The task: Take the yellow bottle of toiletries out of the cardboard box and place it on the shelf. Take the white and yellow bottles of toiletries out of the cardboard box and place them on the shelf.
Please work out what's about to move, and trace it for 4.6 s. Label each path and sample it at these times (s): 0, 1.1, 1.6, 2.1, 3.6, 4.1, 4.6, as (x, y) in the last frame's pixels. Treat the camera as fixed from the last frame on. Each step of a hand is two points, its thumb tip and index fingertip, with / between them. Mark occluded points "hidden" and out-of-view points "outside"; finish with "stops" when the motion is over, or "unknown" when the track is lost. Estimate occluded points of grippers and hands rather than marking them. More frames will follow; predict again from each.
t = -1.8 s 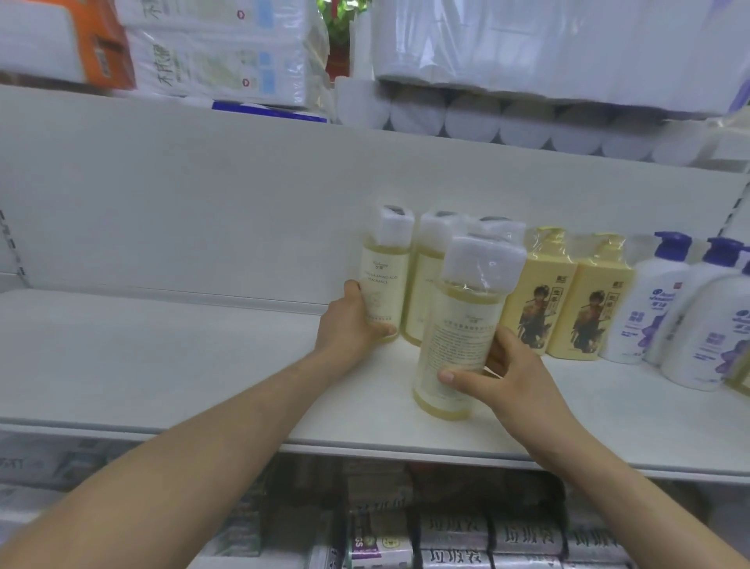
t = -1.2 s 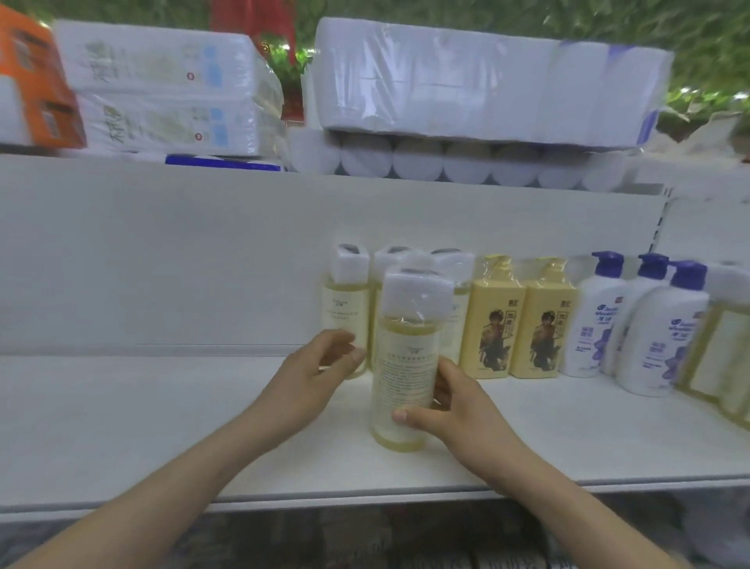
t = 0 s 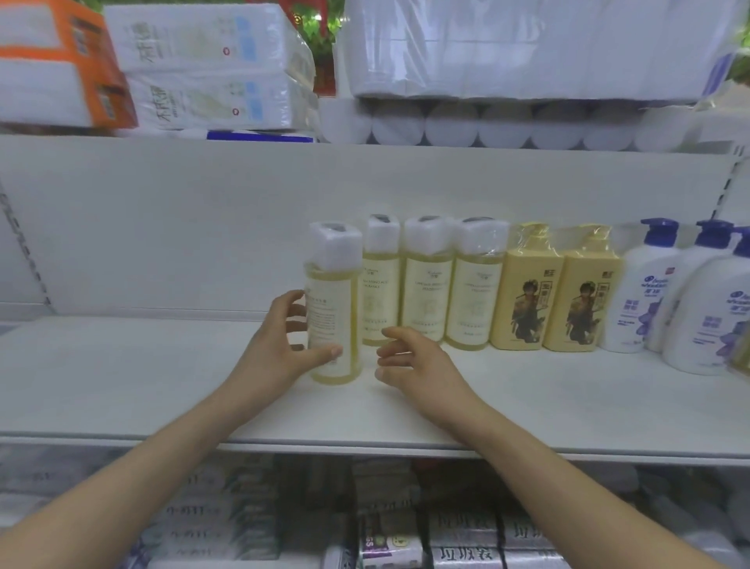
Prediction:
yellow bottle with white cap: (334, 305) (321, 281) (326, 283) (329, 277) hidden hidden hidden
left hand: (345, 350)/(310, 294) (346, 318)/(308, 293) (339, 313)/(303, 292) (330, 311)/(321, 296) outside outside outside
right hand: (380, 369)/(383, 329) (374, 356)/(372, 327) (391, 348)/(388, 321) (401, 359)/(396, 333) outside outside outside

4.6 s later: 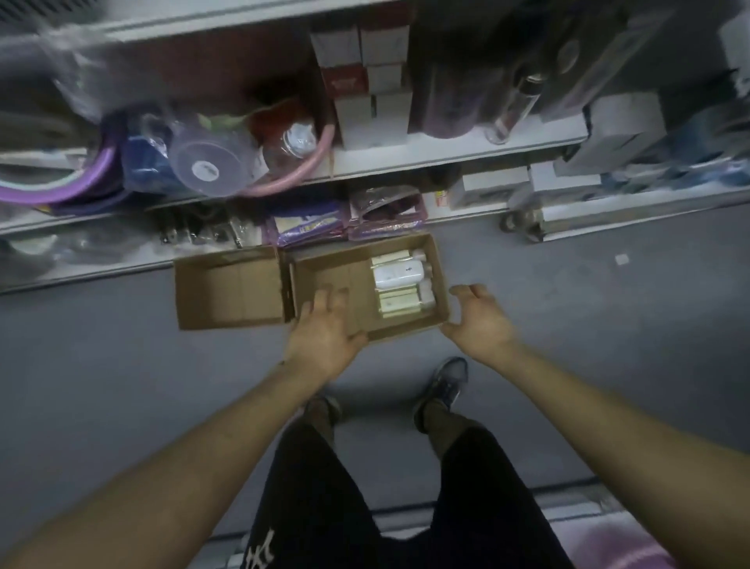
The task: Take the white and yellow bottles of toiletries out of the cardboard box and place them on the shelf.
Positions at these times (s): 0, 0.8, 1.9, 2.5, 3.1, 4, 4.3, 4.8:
white pump bottle with red print: (400, 275) (400, 275) (406, 275) (386, 280) (375, 284) (232, 233) outside hidden
yellow bottle with white cap: (404, 300) (404, 300) (407, 304) (405, 302) (404, 292) (338, 198) (84, 103) hidden
left hand: (364, 334)/(342, 290) (385, 317)/(380, 287) (396, 291)/(405, 258) (381, 299)/(382, 266) (374, 302)/(368, 275) (267, 249)/(238, 217) outside unknown
right hand: (440, 324)/(452, 288) (406, 316)/(418, 299) (398, 296)/(429, 307) (395, 296)/(407, 305) (392, 287)/(408, 294) (330, 229)/(340, 170) (62, 182)/(20, 3) unknown

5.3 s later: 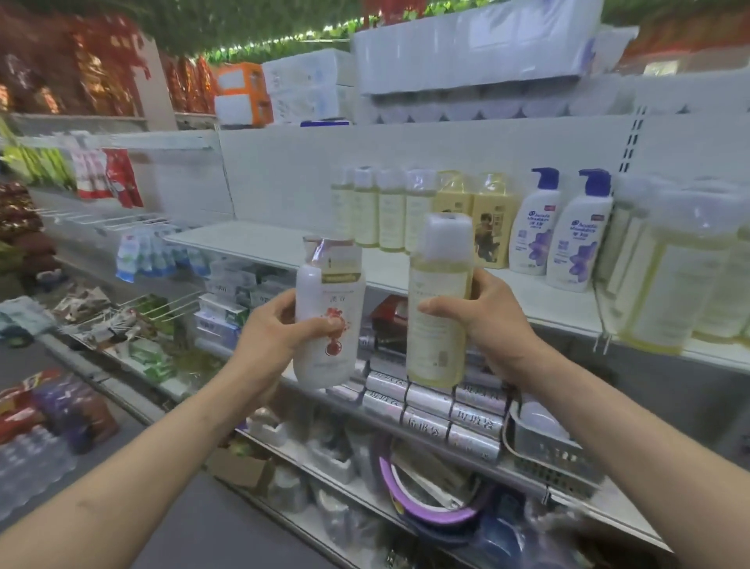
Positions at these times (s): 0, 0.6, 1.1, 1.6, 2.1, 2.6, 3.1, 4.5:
white pump bottle with red print: (327, 314) (292, 213) (290, 205) (293, 207) (280, 207) stops
yellow bottle with white cap: (441, 302) (368, 214) (332, 214) (331, 213) (327, 214) (326, 212) (328, 210) (327, 205)
left hand: (338, 323)/(329, 293) (296, 215)/(297, 203) (291, 207)/(296, 199) (294, 208)/(301, 200) (280, 207)/(288, 198) (277, 207)/(286, 200) stops
right hand: (421, 303)/(434, 276) (350, 212)/(363, 199) (317, 214)/(343, 203) (316, 235)/(341, 220) (310, 237)/(336, 221) (310, 236)/(334, 223) (314, 235)/(333, 226) (277, 225)/(295, 209)

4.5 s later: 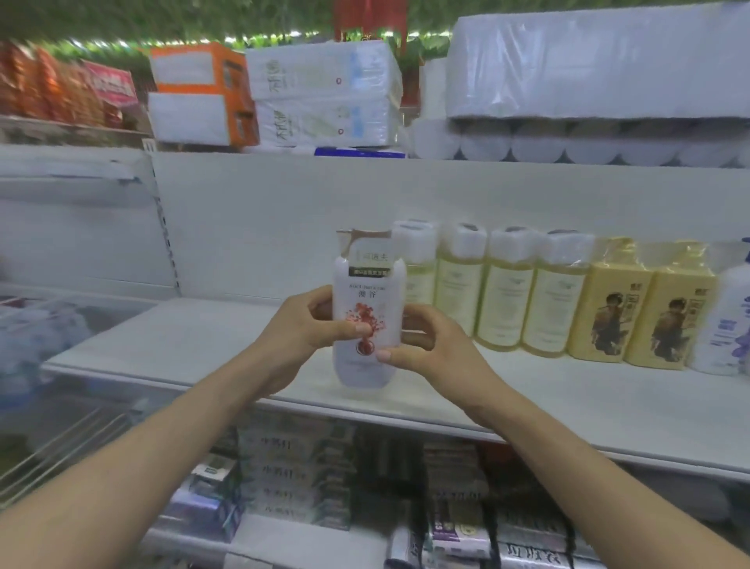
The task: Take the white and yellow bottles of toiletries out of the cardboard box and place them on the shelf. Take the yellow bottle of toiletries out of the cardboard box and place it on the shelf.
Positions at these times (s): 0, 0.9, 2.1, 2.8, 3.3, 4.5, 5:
white pump bottle with red print: (367, 313) (360, 280) (360, 272) stops
left hand: (369, 326)/(369, 297) (361, 291)/(362, 273) (350, 270)/(337, 249) outside outside outside outside
right hand: (377, 352)/(393, 310) (352, 356)/(353, 339) (332, 349)/(353, 318) outside outside outside outside

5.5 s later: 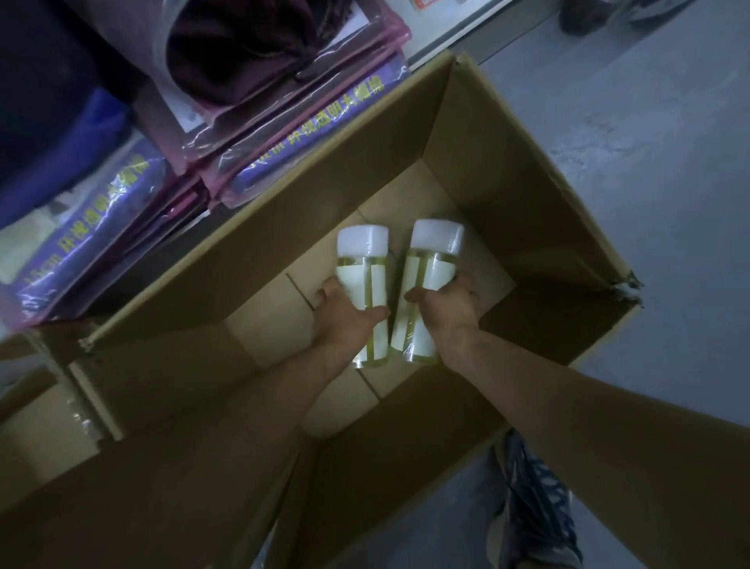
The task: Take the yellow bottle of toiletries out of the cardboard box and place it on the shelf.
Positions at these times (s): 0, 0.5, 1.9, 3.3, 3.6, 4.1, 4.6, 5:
yellow bottle with white cap: (363, 294) (353, 306) hidden hidden hidden hidden hidden hidden
right hand: (406, 293)/(444, 279) (389, 308)/(426, 283) unknown

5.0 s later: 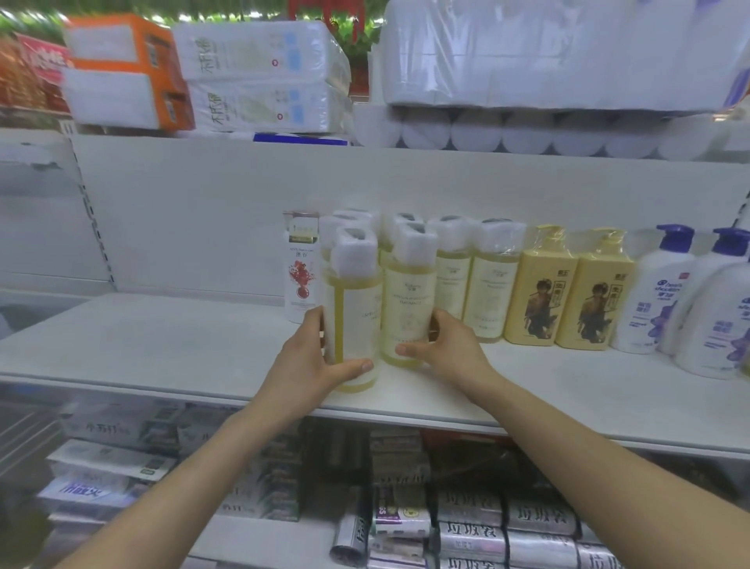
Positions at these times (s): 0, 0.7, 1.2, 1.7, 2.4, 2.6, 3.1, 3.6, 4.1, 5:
yellow bottle with white cap: (353, 309) (358, 310) (453, 322) (464, 301) (447, 291) stops
left hand: (374, 362)/(342, 315) (374, 366)/(344, 321) (434, 379)/(437, 334) (435, 381)/(449, 337) (452, 380)/(456, 338) (450, 379)/(452, 341) (465, 366)/(448, 320) (520, 374)/(500, 328) (661, 434)/(639, 374) (684, 333)/(661, 295)
right hand: (396, 348)/(413, 319) (401, 315)/(417, 302) (438, 353)/(462, 309) (456, 331)/(472, 291) (458, 325)/(453, 292) (460, 324)/(454, 295) (489, 345)/(493, 313) (592, 400)/(588, 354) outside (716, 276)/(716, 222)

